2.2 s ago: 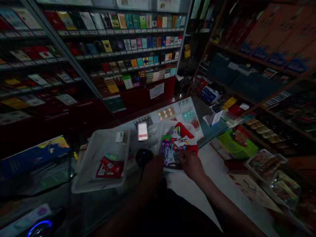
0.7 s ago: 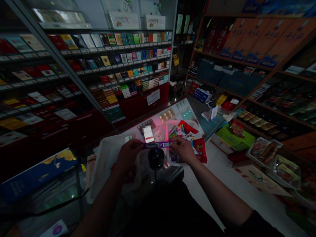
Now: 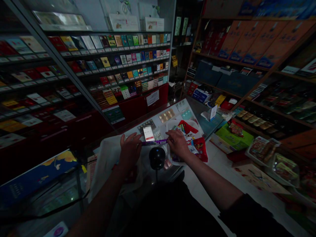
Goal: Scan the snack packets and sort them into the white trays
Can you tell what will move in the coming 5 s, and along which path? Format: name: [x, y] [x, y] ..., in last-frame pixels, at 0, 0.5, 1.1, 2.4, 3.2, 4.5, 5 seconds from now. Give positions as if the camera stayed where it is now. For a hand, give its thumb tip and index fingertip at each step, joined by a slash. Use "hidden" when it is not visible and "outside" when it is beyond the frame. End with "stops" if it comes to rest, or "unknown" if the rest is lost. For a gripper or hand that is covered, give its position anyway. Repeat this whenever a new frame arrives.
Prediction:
purple stick snack packet: [155, 142] [151, 143] [152, 144] [122, 161] [123, 182] hidden hidden
left hand: [140, 143]/[143, 139] [138, 141]/[141, 136] [138, 142]/[142, 137] [107, 159]/[109, 160] [116, 171]/[115, 174] [174, 144]/[173, 144] [176, 144]/[174, 145]
right hand: [169, 140]/[165, 134] [166, 141]/[161, 136] [165, 143]/[160, 138] [137, 163]/[137, 162] [134, 181]/[133, 177] [188, 141]/[187, 138] [186, 140]/[186, 139]

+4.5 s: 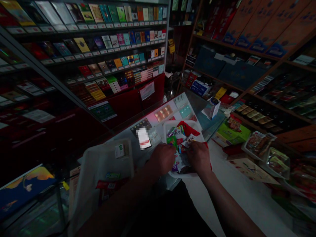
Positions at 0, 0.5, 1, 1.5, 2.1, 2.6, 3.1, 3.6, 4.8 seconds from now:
white stick snack packet: hidden [181, 147] [182, 135] [165, 132] [153, 140] [151, 143] [149, 144] [150, 148] [149, 152]
left hand: [174, 156]/[173, 156] [176, 157]/[174, 157] [167, 147]/[168, 147] [157, 143]/[159, 138] [144, 149]/[146, 147] [143, 152]/[144, 151] [141, 152]/[141, 150] [141, 152]/[141, 150] [136, 152]/[140, 147]
right hand: [189, 150]/[189, 145] [188, 147]/[187, 146] [194, 134]/[195, 133] unknown

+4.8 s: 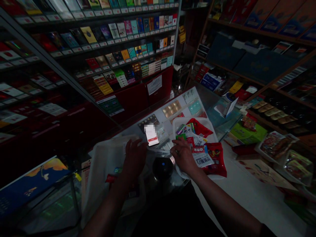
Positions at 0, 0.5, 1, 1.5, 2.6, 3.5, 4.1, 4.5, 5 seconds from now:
white stick snack packet: [159, 151] [158, 150] [149, 156] [119, 181] [119, 213] [112, 224] stops
purple stick snack packet: [182, 158] [182, 158] [182, 158] [182, 158] [182, 158] [182, 158] [182, 158] [182, 154] [194, 147]
left hand: [144, 150]/[149, 145] [144, 150]/[148, 145] [133, 157]/[137, 151] [103, 183]/[108, 175] [112, 193]/[116, 188] [168, 170]/[167, 171] [169, 168]/[169, 168] [169, 168]/[170, 169] [170, 166]/[172, 165]
right hand: [173, 151]/[171, 154] [173, 151]/[171, 153] [167, 151]/[165, 153] unknown

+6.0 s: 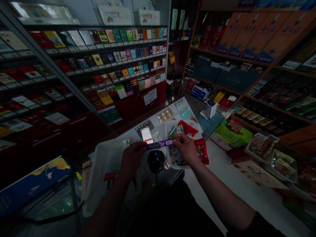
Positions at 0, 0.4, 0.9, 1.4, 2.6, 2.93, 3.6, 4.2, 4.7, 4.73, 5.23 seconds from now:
purple stick snack packet: [160, 144] [153, 145] [150, 145] [149, 146] [135, 152] [120, 170] [121, 188] [118, 188] stops
left hand: [147, 147]/[146, 145] [138, 148]/[138, 143] [135, 145]/[137, 140] [136, 146]/[138, 141] [117, 155]/[117, 149] [102, 172]/[104, 167] [105, 186]/[109, 183] [130, 171]/[130, 173] [152, 169]/[153, 167] [152, 169]/[154, 168] [152, 172]/[153, 169]
right hand: [173, 140]/[174, 138] [167, 142]/[164, 139] [164, 143]/[160, 138] [164, 144]/[159, 140] [153, 147]/[150, 149] [137, 166]/[135, 167] [133, 186]/[131, 181] [174, 155]/[172, 154] [177, 154]/[171, 145] [177, 154]/[171, 146] [178, 146]/[175, 146]

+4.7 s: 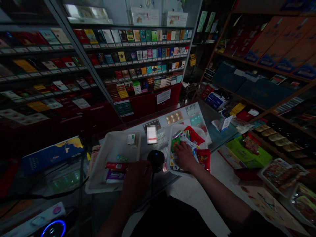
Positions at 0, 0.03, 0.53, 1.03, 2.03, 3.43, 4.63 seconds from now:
green and white snack packet: [176, 142] [176, 142] [178, 141] [179, 141] [165, 143] [163, 146] [121, 160]
left hand: [150, 167]/[151, 166] [150, 167]/[151, 166] [149, 170]/[151, 167] [144, 174]/[147, 174] [153, 140]/[155, 138] [152, 142]/[154, 142] [109, 158]/[113, 156]
right hand: [177, 159]/[174, 149] [177, 159]/[174, 149] [180, 151]/[177, 150] [196, 142]/[194, 145] [175, 139]/[176, 138] [174, 144]/[173, 141] [138, 155]/[136, 156]

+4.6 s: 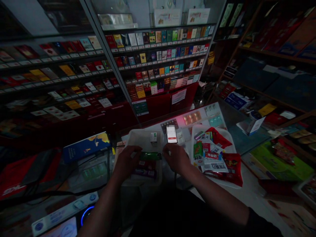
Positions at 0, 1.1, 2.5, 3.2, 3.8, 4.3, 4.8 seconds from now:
green and white snack packet: [151, 156] [149, 164] [144, 163] stops
green and white snack packet: [198, 149] [198, 149] [207, 145] [200, 141] [191, 142] [188, 143] [188, 145]
left hand: [139, 153]/[141, 151] [141, 160]/[142, 159] [169, 157]/[170, 157] [181, 141]/[181, 133] [177, 137]/[179, 133] [175, 139]/[179, 134] [175, 141]/[178, 141]
right hand: [165, 153]/[164, 153] [177, 160]/[176, 160] [210, 145]/[209, 146] [219, 138]/[216, 141] [206, 141]/[206, 136] [202, 140]/[199, 135] [202, 142]/[199, 138]

